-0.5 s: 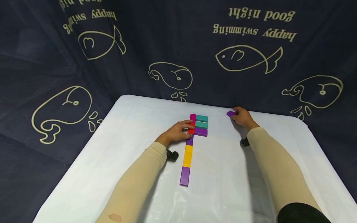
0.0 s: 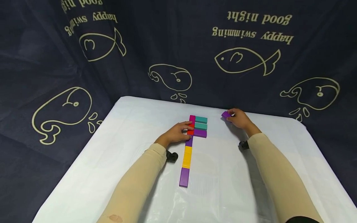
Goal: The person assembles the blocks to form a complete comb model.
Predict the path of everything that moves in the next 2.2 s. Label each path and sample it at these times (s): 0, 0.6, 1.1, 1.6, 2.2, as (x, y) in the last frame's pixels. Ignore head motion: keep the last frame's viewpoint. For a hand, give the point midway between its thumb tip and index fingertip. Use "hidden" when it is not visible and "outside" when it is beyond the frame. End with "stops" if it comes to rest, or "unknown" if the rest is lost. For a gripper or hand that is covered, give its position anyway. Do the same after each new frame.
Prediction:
purple rectangular block: (226, 116) (220, 121) (212, 127) (206, 134) (200, 140)
right hand: (229, 115) (222, 120) (213, 127) (206, 134) (201, 139)

